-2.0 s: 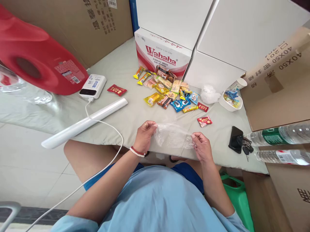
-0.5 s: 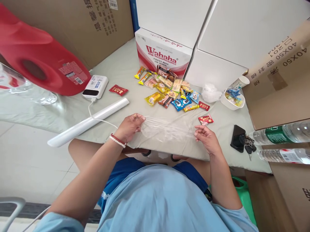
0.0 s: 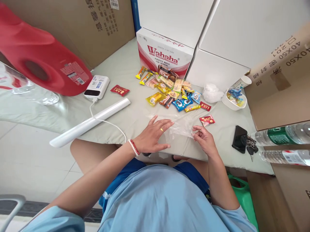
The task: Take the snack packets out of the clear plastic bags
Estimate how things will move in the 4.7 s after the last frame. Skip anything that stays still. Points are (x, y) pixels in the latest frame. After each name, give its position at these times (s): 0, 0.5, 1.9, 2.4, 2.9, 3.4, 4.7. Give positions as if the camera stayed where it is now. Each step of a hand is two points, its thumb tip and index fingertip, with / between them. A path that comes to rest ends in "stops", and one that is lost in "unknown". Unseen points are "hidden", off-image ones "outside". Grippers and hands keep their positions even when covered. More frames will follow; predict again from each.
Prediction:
clear plastic wrap sheet: (177, 129) (179, 131) (173, 138) (168, 132) (171, 134) stops
left hand: (168, 144)/(175, 127) (152, 145)/(154, 148) (162, 141)/(165, 132) (161, 149)/(164, 133) (160, 154)/(165, 135) stops
right hand: (192, 134)/(192, 128) (209, 133)/(203, 132) (190, 171)/(184, 170) (192, 116)/(188, 115) (187, 107)/(185, 100) (185, 107)/(181, 99) (178, 111)/(177, 104)

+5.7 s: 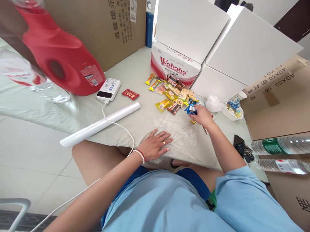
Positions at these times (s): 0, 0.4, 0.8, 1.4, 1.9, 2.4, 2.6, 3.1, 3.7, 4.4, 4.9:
clear plastic wrap sheet: (180, 139) (173, 147) (172, 145) (170, 141) (171, 141) (173, 135) (171, 134) (174, 130) (176, 136) (170, 134) (168, 134)
blue snack packets: (192, 110) (176, 137) (173, 137) (174, 137) (177, 138) (177, 138) (177, 138) (181, 139) (179, 138) (171, 134) (169, 134)
left hand: (169, 150)/(173, 140) (166, 151)/(169, 135) (162, 150)/(166, 134) (161, 152)/(165, 133) (143, 152)/(160, 146) (157, 137)/(155, 140) (152, 129)/(150, 129) (178, 139)/(180, 137) (177, 139)/(179, 135) (161, 135)/(162, 134) (165, 134)/(161, 134)
right hand: (189, 114)/(191, 110) (178, 142)/(177, 135) (177, 142)/(174, 134) (176, 142)/(175, 134) (182, 153)/(182, 133) (195, 137)/(192, 138) (191, 133)/(189, 134) (176, 123)/(178, 117) (182, 120)/(181, 121) (176, 139)/(169, 136) (175, 138)/(167, 138)

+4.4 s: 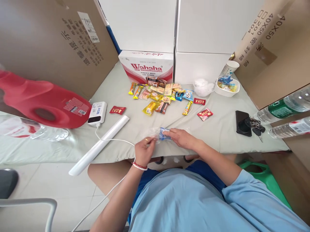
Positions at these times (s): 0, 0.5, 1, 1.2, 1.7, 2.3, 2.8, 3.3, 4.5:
clear plastic wrap sheet: (164, 135) (162, 135) (172, 130) (171, 132) (163, 133) (171, 130) (206, 104) (221, 80) (221, 82)
blue snack packets: (165, 134) (164, 134) (172, 132) (170, 132) (163, 133) (171, 131) (206, 105) (221, 80) (221, 82)
left hand: (154, 139)/(156, 137) (158, 136)/(154, 138) (171, 138)/(174, 136) (172, 139)/(174, 137) (159, 134)/(159, 131) (178, 147)/(183, 135) (157, 142)/(156, 136) (153, 143)/(156, 141) (153, 145)/(156, 142)
right hand: (171, 137)/(163, 137) (171, 137)/(163, 139) (178, 128)/(173, 124) (180, 132)/(179, 132) (166, 130)/(166, 132) (177, 131)/(174, 128) (208, 107)/(208, 104) (222, 80)/(223, 81) (201, 84)/(202, 82)

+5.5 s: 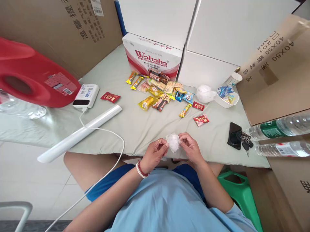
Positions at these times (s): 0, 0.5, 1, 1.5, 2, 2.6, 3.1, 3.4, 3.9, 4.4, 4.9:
clear plastic wrap sheet: (173, 142) (171, 146) (174, 135) (170, 141) (174, 137) (175, 146) (173, 141) (169, 139) (160, 141) (165, 144) (170, 146)
left hand: (169, 142)/(166, 148) (159, 142)/(158, 146) (162, 150)/(157, 154) (153, 134)/(154, 141) (167, 142)/(164, 146) (168, 148)/(163, 153) (160, 147)/(160, 137) (161, 132)/(159, 137) (135, 121)/(140, 127) (148, 133)/(157, 137) (153, 137)/(155, 133)
right hand: (181, 139)/(180, 141) (184, 137)/(185, 138) (183, 134)/(180, 131) (183, 138)/(184, 141) (186, 140)/(187, 143) (178, 136)/(179, 131) (183, 133)/(183, 133) (183, 133)/(180, 131) (180, 150)/(180, 145) (177, 128)/(176, 127) (176, 135)/(179, 132)

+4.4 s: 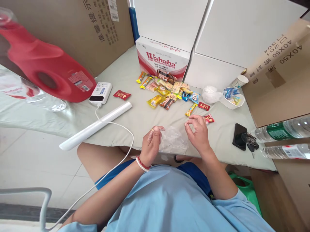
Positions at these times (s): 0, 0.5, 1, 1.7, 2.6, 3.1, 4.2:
clear plastic wrap sheet: (173, 139) (177, 141) (181, 136) (180, 134) (173, 134) (171, 135) (168, 130)
left hand: (158, 127)/(165, 132) (161, 133)/(163, 128) (159, 126)/(155, 127) (175, 152)/(177, 138) (152, 130)/(153, 124) (153, 132)/(152, 121) (153, 131)/(152, 121)
right hand: (184, 124)/(184, 124) (185, 129)/(187, 128) (196, 119)/(198, 119) (188, 118)/(190, 119) (200, 134)/(201, 130) (189, 120)/(188, 117) (192, 86)/(190, 87)

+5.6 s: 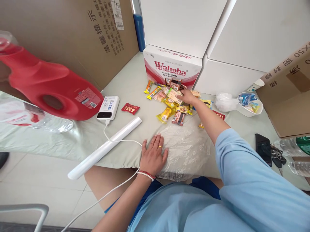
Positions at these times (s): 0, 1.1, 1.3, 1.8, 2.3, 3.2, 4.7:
clear plastic wrap sheet: (186, 150) (182, 155) (183, 157) (186, 158) (182, 158) (184, 145) (181, 150)
green-edged cracker packets: hidden (182, 152) (181, 152) (187, 147) (184, 151) (185, 146) (180, 148)
left hand: (167, 149)/(165, 136) (170, 154)/(166, 141) (170, 154)/(166, 141) (169, 156)/(165, 143) (159, 169)/(168, 154) (160, 135)/(158, 132) (167, 135)/(165, 136)

